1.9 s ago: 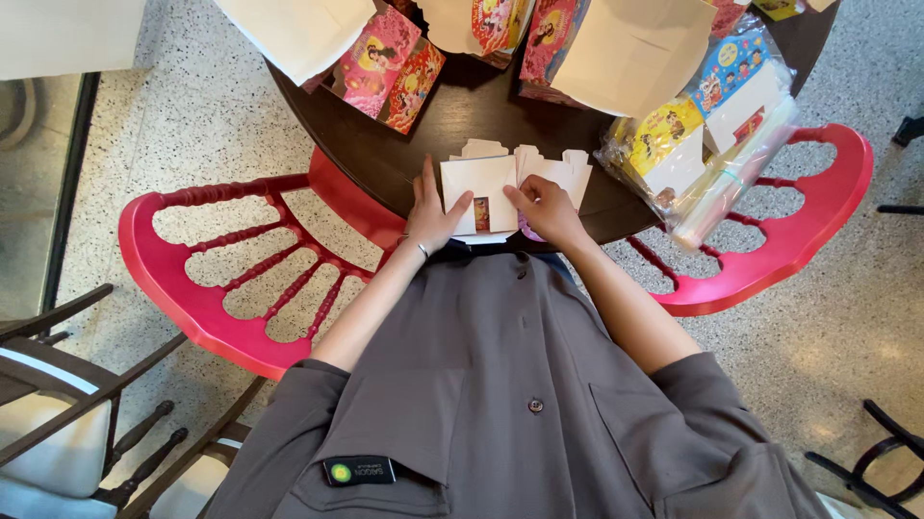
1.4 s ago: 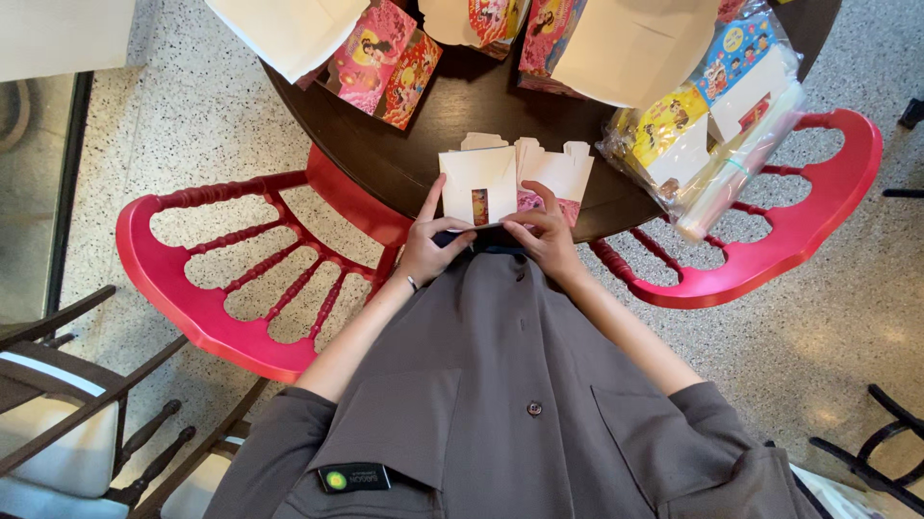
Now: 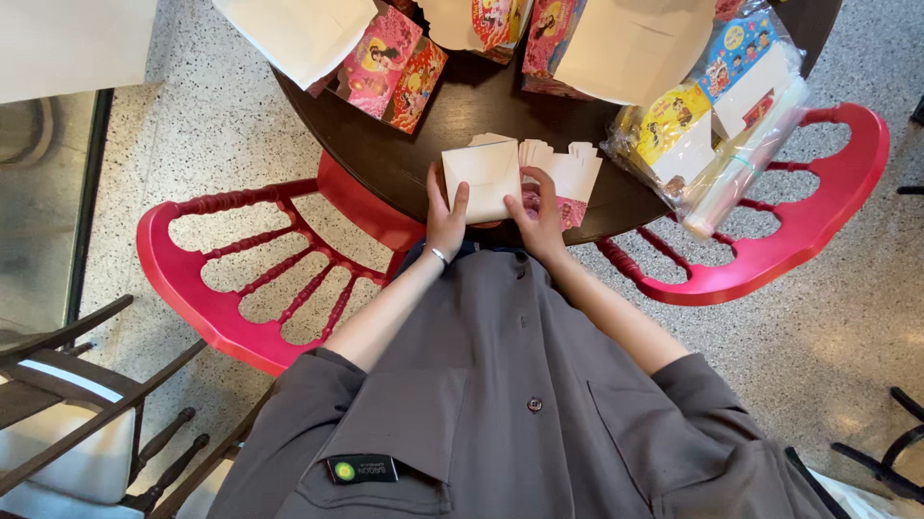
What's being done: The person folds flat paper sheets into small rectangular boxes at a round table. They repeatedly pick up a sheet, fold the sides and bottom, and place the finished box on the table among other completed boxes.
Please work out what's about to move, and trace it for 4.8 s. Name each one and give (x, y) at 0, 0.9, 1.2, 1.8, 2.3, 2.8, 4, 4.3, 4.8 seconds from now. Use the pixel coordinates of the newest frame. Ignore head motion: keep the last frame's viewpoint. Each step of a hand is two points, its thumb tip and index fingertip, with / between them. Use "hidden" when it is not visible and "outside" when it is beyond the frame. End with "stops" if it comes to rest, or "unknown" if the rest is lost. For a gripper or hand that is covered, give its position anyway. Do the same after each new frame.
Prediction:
colorful cartoon-printed paper box: (481, 182) (512, 100) outside hidden hidden hidden hidden hidden hidden
colorful cartoon-printed paper box blank: (556, 180) (556, 180) (556, 180) (556, 180) (557, 172) (597, 186) (544, 202) (561, 193) (527, 165)
left hand: (471, 192)/(437, 164) (485, 149)/(444, 85) (482, 110)/(486, 72) (499, 224)/(495, 149) (483, 214)/(490, 157) (497, 185)/(475, 123) (487, 220)/(445, 164) (474, 196)/(476, 140) (476, 192)/(481, 138)
right hand: (507, 199)/(523, 177) (586, 129)/(600, 57) outside (614, 125)/(612, 113) (539, 229)/(548, 172) (588, 198)/(588, 193) (556, 228)/(597, 166) (561, 207)/(574, 145) (539, 185)/(563, 132)

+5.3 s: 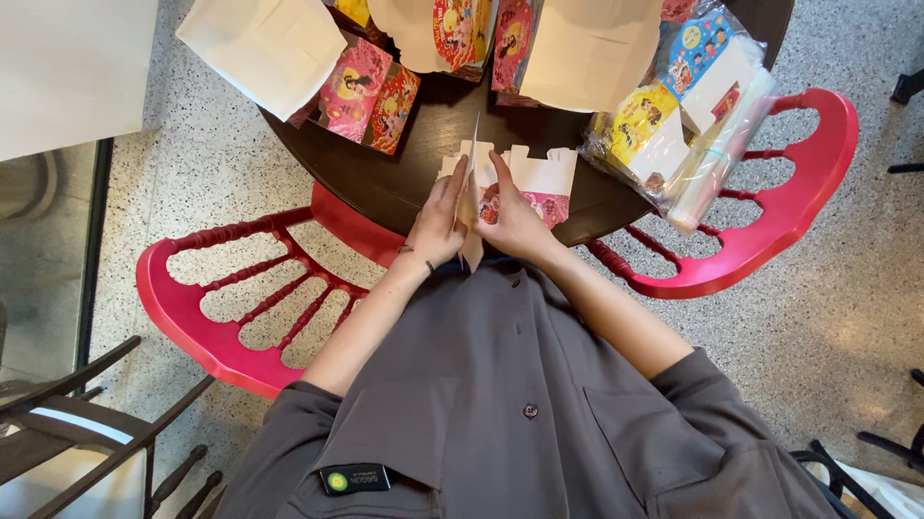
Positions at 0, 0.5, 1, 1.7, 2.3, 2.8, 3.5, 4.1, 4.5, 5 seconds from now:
colorful cartoon-printed paper box blank: (472, 195) (403, 193) (471, 221) (477, 221) (481, 208) stops
left hand: (458, 217)/(459, 151) (405, 227)/(401, 200) (431, 243)/(440, 193) (423, 228)/(423, 206) (445, 209)/(437, 170) (449, 228)/(454, 204) (435, 213)/(434, 182) (459, 210)/(451, 184) (463, 183)/(465, 178) (431, 228)/(412, 186)
right hand: (479, 221)/(496, 150) (493, 233)/(498, 174) (529, 223)/(494, 188) (534, 230)/(531, 221) (517, 203)/(527, 163) (509, 194)/(508, 188) (484, 191)/(486, 170) (493, 197)/(496, 176) (488, 182)/(489, 174) (523, 208)/(525, 190)

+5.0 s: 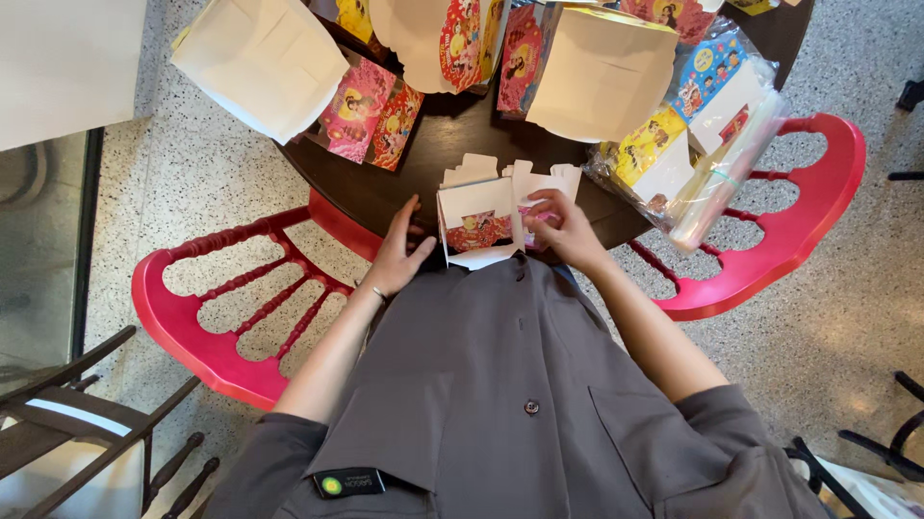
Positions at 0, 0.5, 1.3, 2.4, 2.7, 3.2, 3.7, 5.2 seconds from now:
colorful cartoon-printed paper box blank: (479, 221) (474, 211) (468, 209) (471, 209) (470, 207) (471, 208) (475, 211) (484, 196)
left hand: (434, 237)/(415, 193) (446, 214)/(415, 180) (458, 220)/(421, 181) (457, 222)/(426, 177) (456, 208)/(419, 182) (457, 220)/(425, 172) (455, 249)/(441, 205) (485, 220)/(439, 181)
right hand: (528, 220)/(530, 201) (526, 213)/(519, 205) (510, 211)/(514, 228) (495, 219)/(517, 229) (495, 210)/(517, 215) (494, 216)/(519, 224) (517, 258)/(516, 232) (503, 219)/(525, 186)

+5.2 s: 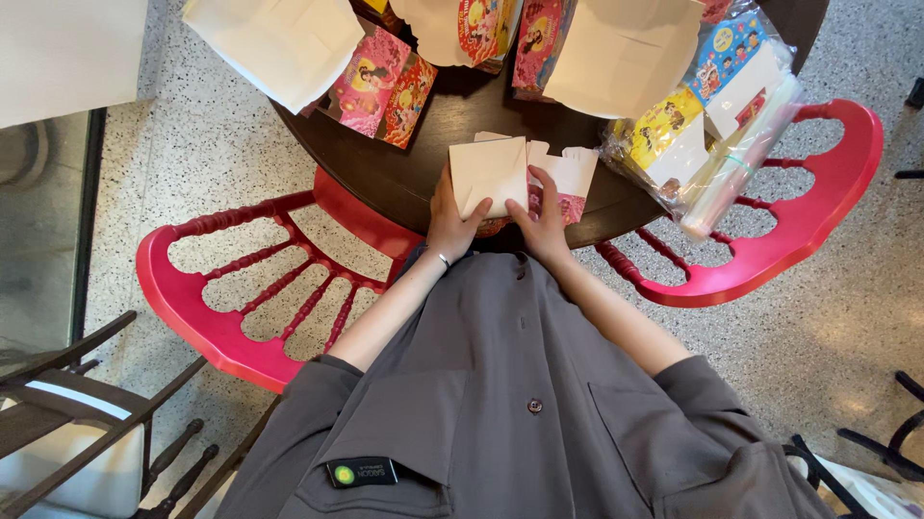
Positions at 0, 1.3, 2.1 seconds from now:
colorful cartoon-printed paper box blank: (488, 177) (465, 186) (461, 201)
left hand: (489, 201)/(443, 162) (463, 213)/(429, 185) (445, 223)/(404, 198)
right hand: (507, 200)/(530, 168) (503, 190)/(508, 148) (496, 201)/(497, 163)

